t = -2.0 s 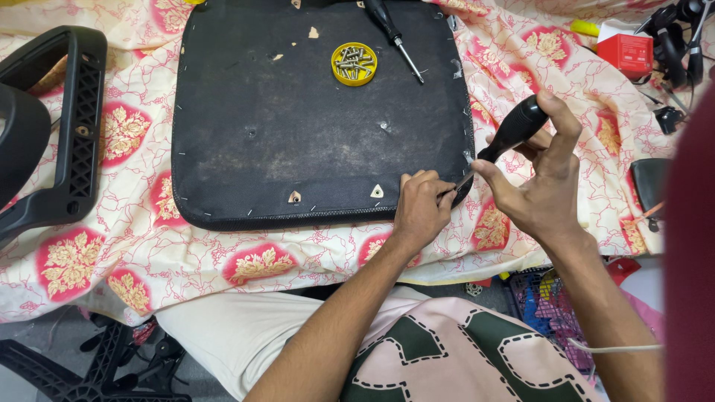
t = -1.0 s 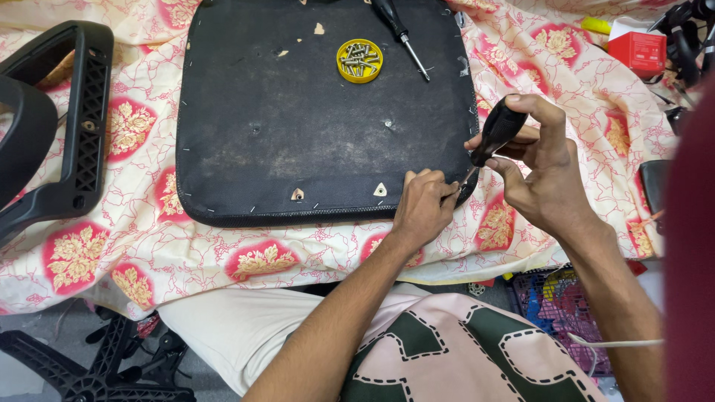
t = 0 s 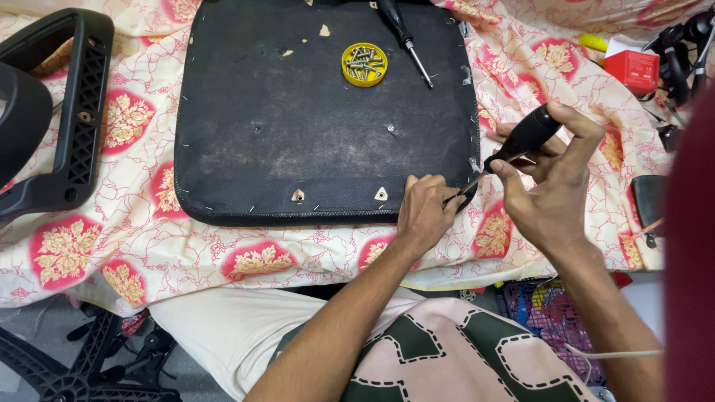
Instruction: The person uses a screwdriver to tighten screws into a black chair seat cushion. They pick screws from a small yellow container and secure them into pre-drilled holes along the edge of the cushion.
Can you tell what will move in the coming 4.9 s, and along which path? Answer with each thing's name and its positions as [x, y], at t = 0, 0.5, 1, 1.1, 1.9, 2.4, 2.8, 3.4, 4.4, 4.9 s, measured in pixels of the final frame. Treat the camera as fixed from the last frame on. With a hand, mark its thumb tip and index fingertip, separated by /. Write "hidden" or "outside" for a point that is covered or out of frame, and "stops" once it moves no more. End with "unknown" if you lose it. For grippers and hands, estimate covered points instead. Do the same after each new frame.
large black-handled screwdriver: [514, 146] [501, 140] [524, 132] [521, 128] [421, 36] [445, 24] [438, 37] [444, 32] [478, 161] [494, 168]
small metal screw: hidden hidden hidden hidden hidden hidden hidden [372, 60] [386, 185] [390, 187]
left hand: [464, 198]/[459, 194] [461, 198]/[459, 194] [459, 199]/[461, 194] [460, 199]/[460, 190] [459, 205]/[456, 192] [458, 207]/[456, 194] [448, 221]/[452, 206] [447, 221]/[453, 207] [386, 198]/[371, 172] [391, 194]/[385, 186]
right hand: [493, 157]/[545, 113] [490, 153]/[527, 93] [499, 143]/[578, 90] [500, 142]/[567, 83] [403, 39]/[457, 8] [423, 31]/outside [417, 39]/[475, 8] [423, 35]/[482, 2] [462, 164]/[532, 141] [476, 170]/[551, 146]

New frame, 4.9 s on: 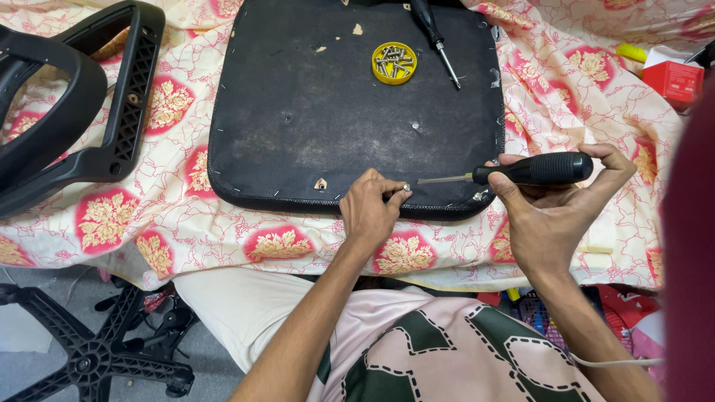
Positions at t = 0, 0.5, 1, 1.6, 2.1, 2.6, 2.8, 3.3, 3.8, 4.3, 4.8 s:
large black-handled screwdriver: [514, 173] [503, 169] [498, 156] [490, 146] [447, 145] [456, 142] [451, 139] [438, 139] [432, 138] [443, 135] [449, 137]
right hand: [495, 174]/[574, 156] [485, 171]/[559, 149] [477, 160]/[552, 133] [468, 154]/[533, 115] [427, 160]/[467, 101] [437, 155]/[475, 100] [439, 157]/[474, 98] [427, 153]/[448, 95] [416, 154]/[437, 94] [419, 156]/[455, 90] [417, 160]/[463, 93]

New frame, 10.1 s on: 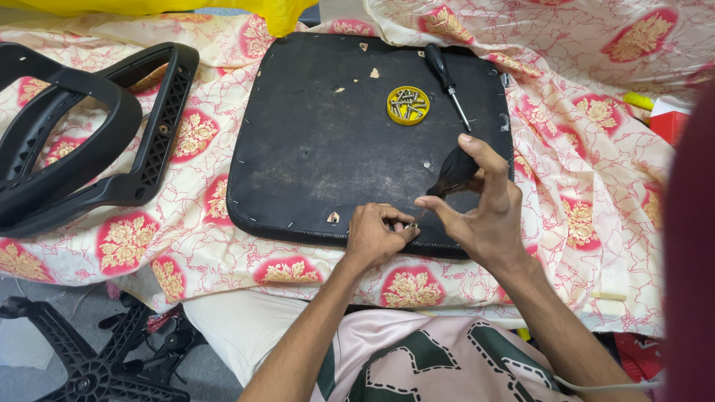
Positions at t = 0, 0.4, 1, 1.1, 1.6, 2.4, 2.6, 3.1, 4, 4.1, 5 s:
right hand: [421, 198]/[466, 138] [421, 199]/[458, 142] [422, 199]/[456, 142] [421, 197]/[453, 142] [417, 201]/[452, 146] [434, 199]/[468, 142] [435, 201]/[460, 150] [433, 201]/[474, 153] [416, 204]/[458, 148] [423, 203]/[457, 148] [426, 207]/[464, 151]

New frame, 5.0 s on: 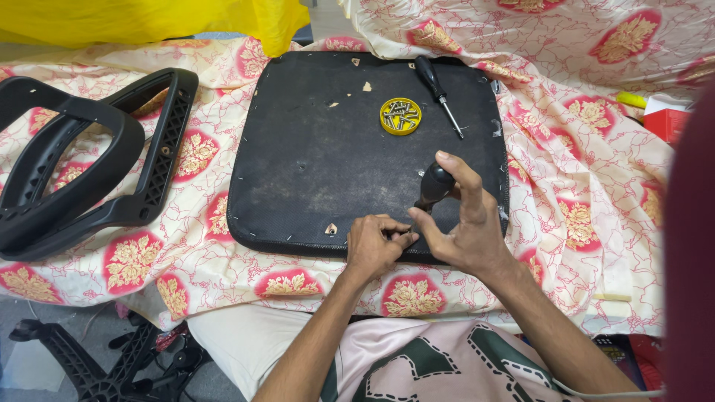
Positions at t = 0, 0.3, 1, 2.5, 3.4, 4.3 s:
right hand: [414, 212]/[444, 156] [410, 205]/[453, 146] [423, 207]/[446, 154] [415, 207]/[449, 157] [407, 209]/[447, 151] [407, 207]/[420, 152]

